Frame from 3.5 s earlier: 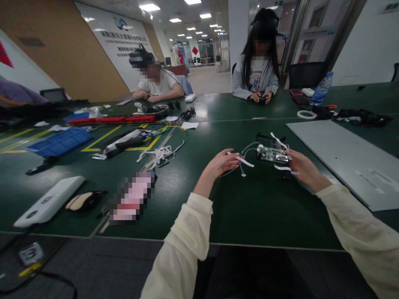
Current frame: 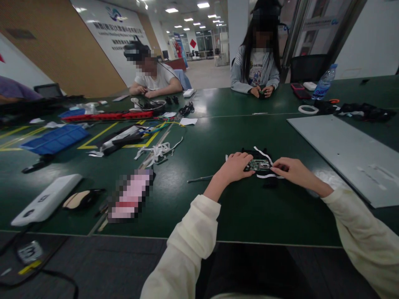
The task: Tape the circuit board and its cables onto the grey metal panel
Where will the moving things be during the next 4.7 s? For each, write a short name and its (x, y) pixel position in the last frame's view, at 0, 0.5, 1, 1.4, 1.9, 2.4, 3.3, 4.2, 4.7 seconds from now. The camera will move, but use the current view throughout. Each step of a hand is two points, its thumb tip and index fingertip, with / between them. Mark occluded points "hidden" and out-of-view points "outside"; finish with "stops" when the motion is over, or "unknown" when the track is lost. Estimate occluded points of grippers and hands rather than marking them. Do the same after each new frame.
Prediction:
white tape strip: (269, 175) (267, 175) (268, 169) (273, 168) (270, 175) stops
left hand: (254, 172)/(254, 162) (255, 174)/(254, 162) (257, 169)/(256, 161) (273, 171)/(271, 172) (266, 174)/(268, 169) (265, 176)/(266, 172) (264, 174)/(265, 173) (263, 175)/(264, 175) (262, 176)/(263, 174)
right hand: (273, 171)/(273, 171) (272, 177)/(274, 177) (274, 170)/(274, 172) (274, 172)/(270, 170) (273, 175)/(270, 169) (277, 177)/(274, 172) (284, 173)/(284, 172) (284, 175)/(283, 174) (282, 175)/(281, 172)

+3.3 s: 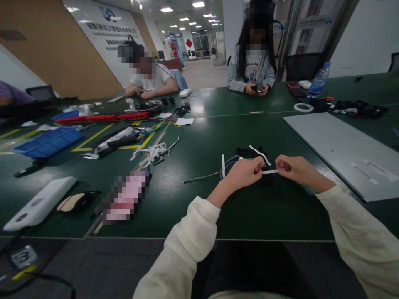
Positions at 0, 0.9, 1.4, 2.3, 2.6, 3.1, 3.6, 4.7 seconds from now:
circuit board in black frame with grey cables: (251, 156) (251, 156) (251, 156) (251, 156) (251, 156) (251, 156) (251, 156) (260, 155)
grey metal panel: (344, 150) (344, 150) (344, 150) (344, 150) (344, 150) (347, 150) (334, 153) (263, 174)
white tape strip: (269, 172) (268, 173) (268, 174) (266, 175) (266, 175) (266, 175) (263, 167) (272, 167)
white tape strip: (261, 154) (261, 154) (261, 154) (261, 154) (261, 154) (261, 154) (255, 148) (265, 143)
white tape strip: (223, 166) (223, 166) (223, 166) (223, 166) (223, 166) (223, 166) (214, 156) (220, 150)
left hand: (259, 172)/(260, 172) (258, 174)/(259, 174) (257, 174)/(258, 173) (254, 163)/(259, 156) (252, 166)/(253, 157) (253, 171)/(255, 158) (247, 164)/(252, 153) (255, 164)/(258, 149)
right hand: (279, 171)/(279, 170) (279, 172)/(278, 172) (277, 172)/(276, 170) (289, 158)/(285, 152) (312, 148)/(318, 141) (314, 150)/(321, 148) (305, 157)/(308, 150) (278, 208)/(262, 191)

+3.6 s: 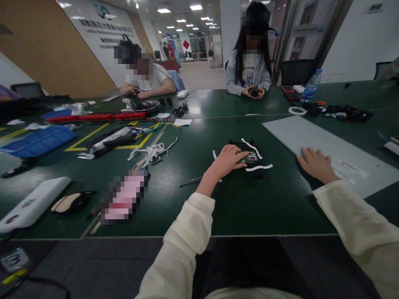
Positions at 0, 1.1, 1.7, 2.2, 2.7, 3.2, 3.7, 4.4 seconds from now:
circuit board in black frame with grey cables: (249, 156) (260, 150) (252, 156) (252, 162) stops
grey metal panel: (324, 153) (265, 168) (258, 170) stops
white tape strip: (259, 167) (268, 166) (263, 172) stops
white tape strip: (252, 148) (260, 146) (257, 153) stops
white tape strip: (214, 154) (219, 147) (219, 152) (220, 167) stops
left hand: (245, 164)/(249, 153) (252, 164)/(255, 150) (245, 170)/(248, 155) (228, 183)/(217, 164) (211, 187)/(204, 173) (200, 192)/(196, 183) (200, 193)/(197, 182) (255, 170)/(249, 160)
right hand: (298, 157)/(302, 151) (274, 205)/(259, 189) (327, 242)/(317, 226) (300, 197)/(297, 181) (295, 195)/(292, 181) stops

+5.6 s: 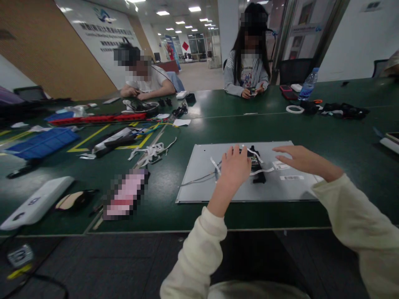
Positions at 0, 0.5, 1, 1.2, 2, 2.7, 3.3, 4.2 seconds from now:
left hand: (248, 158)/(246, 150) (246, 150)/(246, 145) (246, 151)/(246, 145) stops
right hand: (277, 158)/(272, 152) (261, 153)/(262, 156) (259, 157)/(261, 159) (259, 158)/(259, 153) (258, 155)/(259, 156) (258, 150)/(260, 149) (261, 146)/(262, 145) (262, 153)/(259, 152)

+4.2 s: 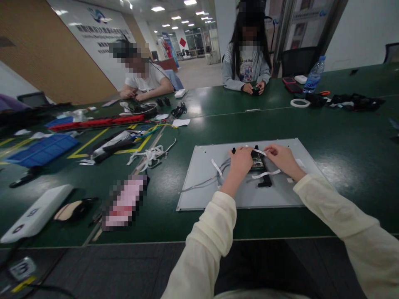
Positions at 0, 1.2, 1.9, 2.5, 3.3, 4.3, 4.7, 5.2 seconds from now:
white tape strip: (266, 174) (266, 174) (266, 174) (266, 174) (266, 174) (266, 174) (265, 175) (273, 165)
left hand: (248, 154)/(254, 152) (248, 154)/(253, 150) (251, 154)/(257, 150) (261, 156)/(259, 154) (261, 159)/(260, 154) (263, 154)/(265, 150) (264, 155)/(266, 158) (270, 162)/(266, 170)
right hand: (267, 153)/(264, 152) (264, 157)/(262, 155) (265, 160)/(262, 156) (265, 160)/(262, 154) (273, 167)/(271, 167) (271, 171)/(272, 172) (271, 177)/(271, 175) (275, 167)/(274, 170)

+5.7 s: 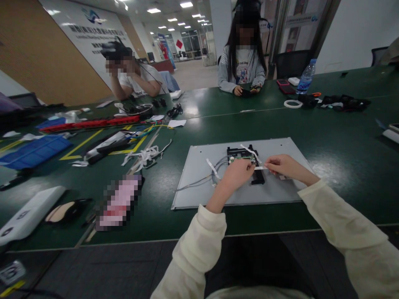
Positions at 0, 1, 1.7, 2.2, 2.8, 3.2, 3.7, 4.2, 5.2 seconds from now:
white tape strip: (261, 168) (259, 171) (257, 180) stops
left hand: (255, 166)/(252, 175) (253, 172)/(249, 174) (223, 163)/(222, 163) (207, 162)/(207, 161) (206, 155)/(205, 156) (205, 156)/(204, 157) (215, 186)/(212, 175) (203, 185)/(203, 175) (181, 193)/(183, 186)
right hand: (265, 166)/(267, 171) (266, 168)/(268, 167) (273, 164)/(273, 163) (270, 164)/(270, 163) (232, 180)/(221, 167) (227, 174)/(224, 174) (229, 168)/(223, 167) (228, 172)/(222, 169) (229, 172)/(223, 169)

